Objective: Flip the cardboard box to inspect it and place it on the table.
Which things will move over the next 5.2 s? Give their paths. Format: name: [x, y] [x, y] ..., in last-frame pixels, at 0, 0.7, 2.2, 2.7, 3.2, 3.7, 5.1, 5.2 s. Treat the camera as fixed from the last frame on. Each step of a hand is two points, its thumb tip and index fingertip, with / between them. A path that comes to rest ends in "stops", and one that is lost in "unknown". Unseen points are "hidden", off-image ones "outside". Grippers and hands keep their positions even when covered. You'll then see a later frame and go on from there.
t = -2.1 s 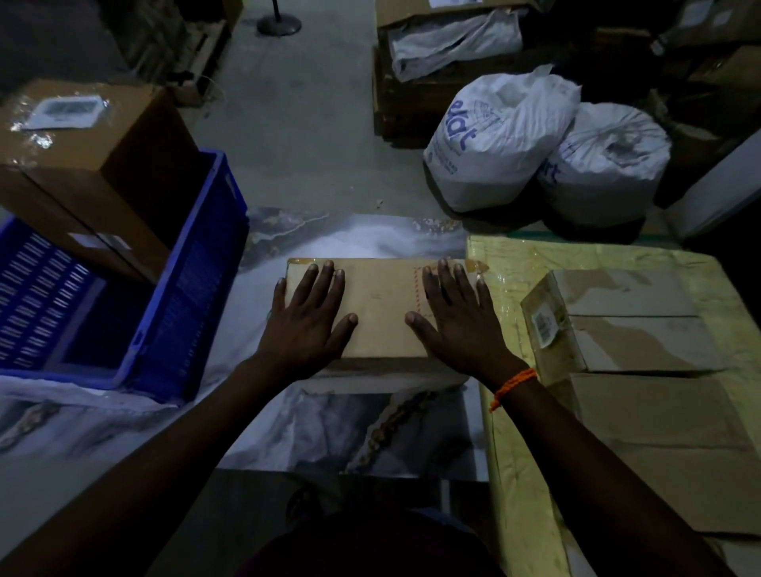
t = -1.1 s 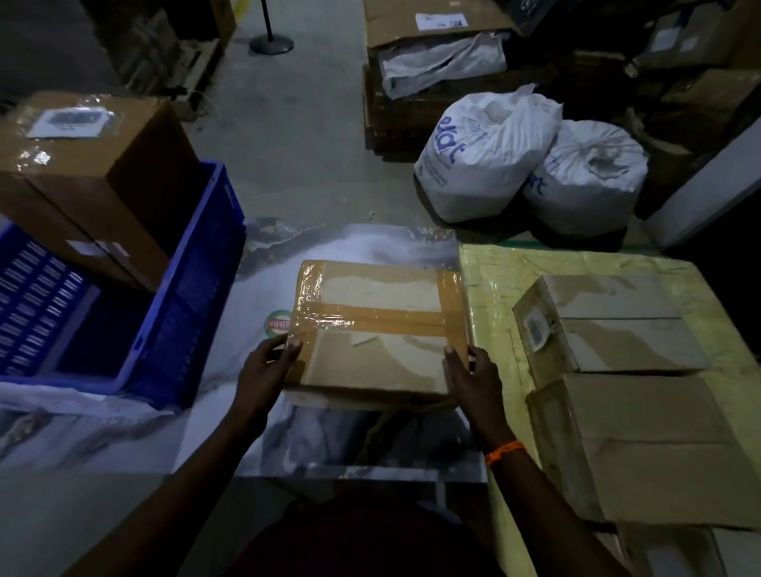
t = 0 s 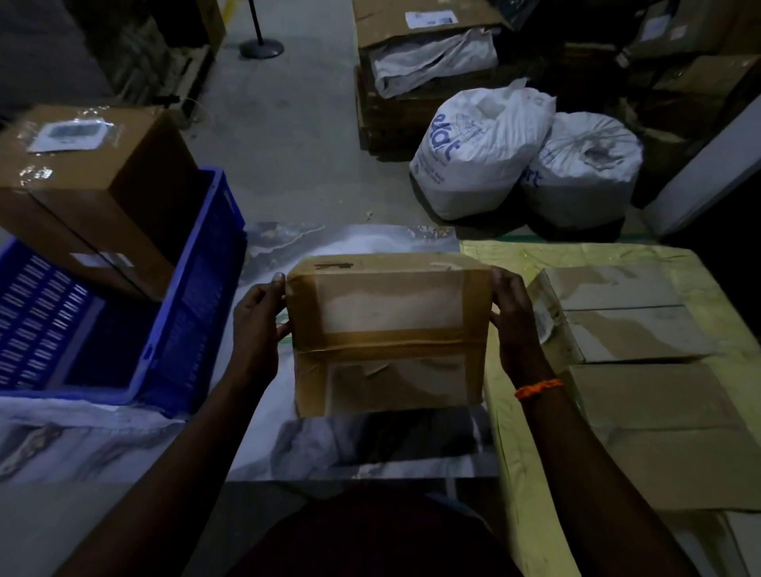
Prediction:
cardboard box with brown tape: [389, 333] [385, 347] [389, 345] [393, 366] [390, 350] [378, 323] [296, 248] [290, 247]
left hand: [279, 279]/[293, 288] [287, 338]/[283, 324] [345, 397]/[327, 335] [312, 319]/[280, 296] [371, 384]/[352, 330] [324, 351]/[326, 319] [243, 312]/[236, 272] [236, 313]/[233, 272]
right hand: [495, 274]/[487, 271] [469, 339]/[483, 316] [443, 390]/[481, 339] [465, 303]/[472, 303] [445, 322]/[472, 304] [444, 329]/[471, 314] [303, 313]/[321, 249] [300, 309]/[316, 246]

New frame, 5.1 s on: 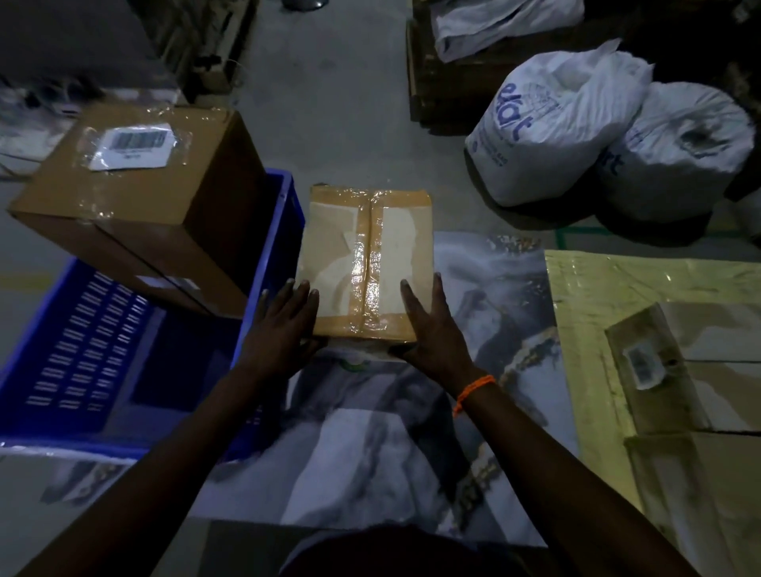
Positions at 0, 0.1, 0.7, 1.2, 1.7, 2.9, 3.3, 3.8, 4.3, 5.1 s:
cardboard box with brown tape: [366, 264] [359, 261] [350, 260] [355, 273] stops
PICO cardboard box with clear tape: outside outside outside outside outside [558, 550] [575, 539] [579, 537] [615, 558] outside
left hand: [317, 348]/[310, 301] [308, 347]/[306, 301] [381, 356]/[381, 322] [681, 529]/[689, 486] outside [456, 567]/[436, 508] outside/[458, 552] [459, 518]/[453, 497] [514, 460]/[494, 425] [514, 576]/[493, 510]
right hand: [383, 353]/[407, 280] [379, 347]/[400, 275] [415, 375]/[454, 308] [687, 540]/[745, 519] outside outside/[612, 503] outside/[621, 503] [617, 494]/[625, 466] [624, 441]/[628, 412] outside/[742, 494]

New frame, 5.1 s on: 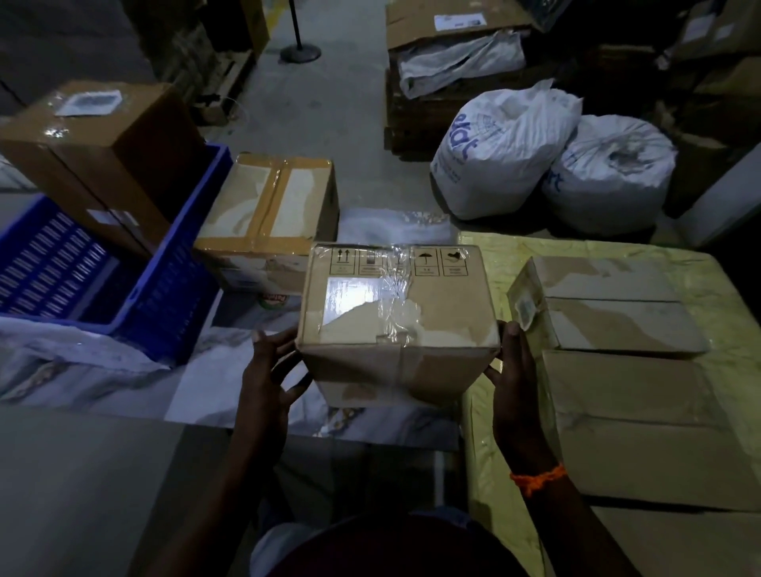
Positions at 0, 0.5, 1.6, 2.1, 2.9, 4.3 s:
PICO cardboard box with clear tape: [397, 321] [397, 326] [396, 363] [400, 373] [401, 371] [336, 302]
left hand: [273, 326]/[302, 329] [286, 266]/[315, 276] [262, 361]/[316, 374] [289, 358]/[323, 375] [305, 273]/[342, 294] [291, 335]/[303, 283]
right hand: [514, 324]/[485, 318] [477, 279]/[472, 274] [519, 369]/[496, 367] [478, 356]/[467, 367] [489, 284]/[462, 298] [394, 311]/[379, 295]

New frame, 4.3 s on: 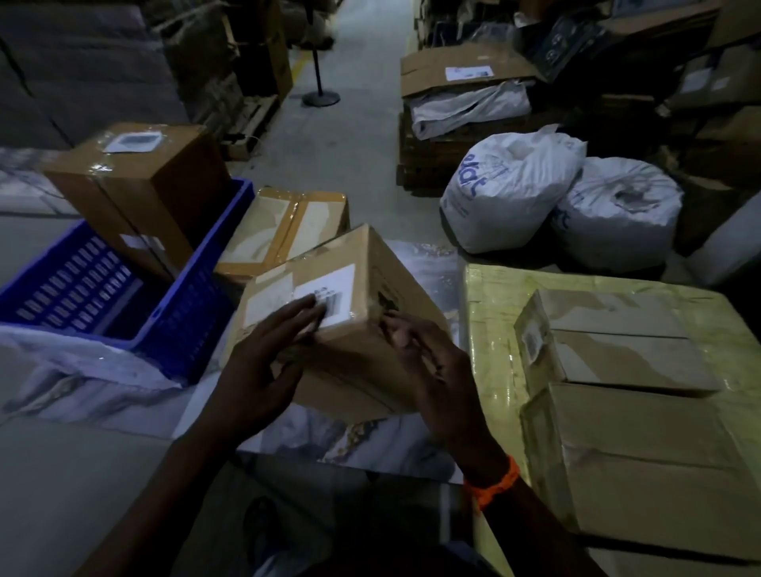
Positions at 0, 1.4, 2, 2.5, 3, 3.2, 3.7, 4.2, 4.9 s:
PICO cardboard box with clear tape: [345, 324] [377, 386] [391, 361] [390, 391] [387, 405] [386, 404] [389, 402] [380, 379] [376, 374]
left hand: [302, 354]/[316, 305] [283, 390]/[274, 356] [303, 336]/[304, 328] [285, 398]/[302, 400] [273, 399]/[293, 412] [280, 356]/[303, 370] [303, 324]/[317, 342] [229, 339]/[272, 343] [281, 399]/[276, 384]
right hand: [399, 333]/[385, 318] [465, 371]/[472, 364] [487, 314]/[483, 324] [502, 396]/[485, 400] [500, 386]/[481, 401] [491, 345]/[470, 363] [490, 320]/[463, 335] [531, 333]/[489, 338] [482, 381]/[482, 378]

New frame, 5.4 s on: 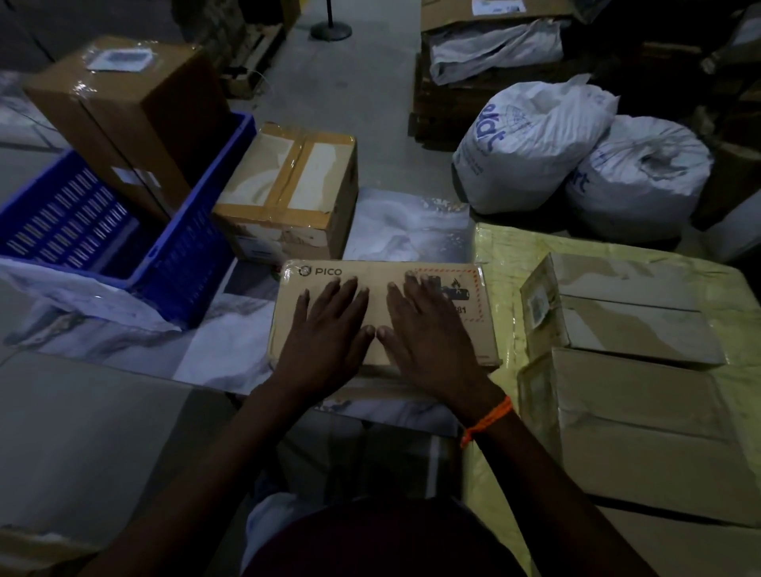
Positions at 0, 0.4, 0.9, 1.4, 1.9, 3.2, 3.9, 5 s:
PICO cardboard box with clear tape: [383, 324] [383, 324] [383, 322] [381, 323] [391, 316] [386, 338] [386, 339] [391, 316]
left hand: [368, 329]/[361, 299] [368, 328]/[366, 297] [350, 330]/[342, 287] [338, 308]/[301, 268] [277, 285]/[277, 280] [364, 338]/[358, 307] [357, 369]/[351, 331] [299, 280]/[295, 273]
right hand: [384, 324]/[393, 287] [380, 323]/[385, 286] [405, 329]/[422, 286] [427, 302]/[478, 266] [486, 279]/[491, 276] [383, 331]/[398, 297] [396, 365]/[415, 326] [506, 270]/[485, 273]

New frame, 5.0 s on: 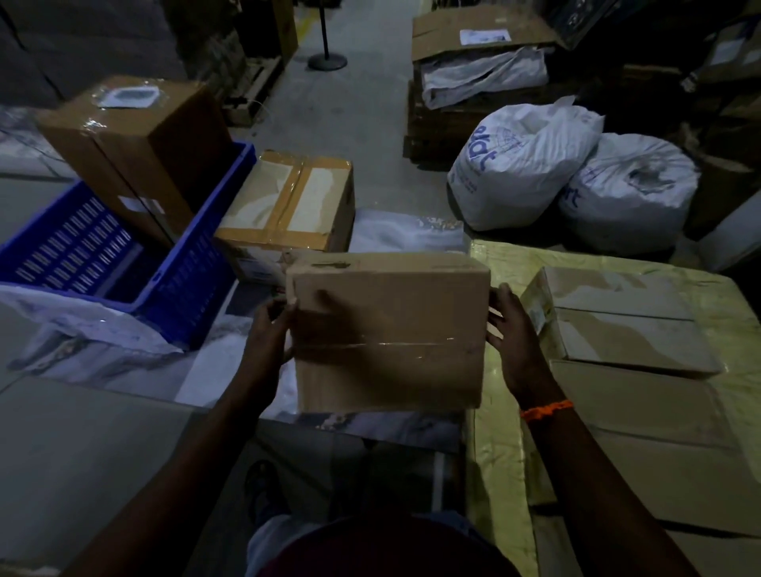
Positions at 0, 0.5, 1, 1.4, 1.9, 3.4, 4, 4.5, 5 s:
PICO cardboard box with clear tape: [388, 332] [378, 322] [380, 325] [381, 325] [380, 323] [365, 355] [370, 373] stops
left hand: [298, 300]/[294, 293] [248, 334]/[277, 333] [332, 315]/[319, 283] [374, 320]/[364, 293] [352, 324]/[340, 285] [225, 342]/[262, 340] [284, 368]/[276, 359] [360, 367]/[353, 335] [358, 405]/[347, 364]
right hand: [498, 285]/[478, 288] [512, 310]/[472, 311] [443, 302]/[458, 276] [377, 320]/[385, 284] [406, 313]/[424, 272] [494, 322]/[458, 323] [439, 359]/[461, 343] [381, 360]/[392, 327] [382, 394]/[402, 349]

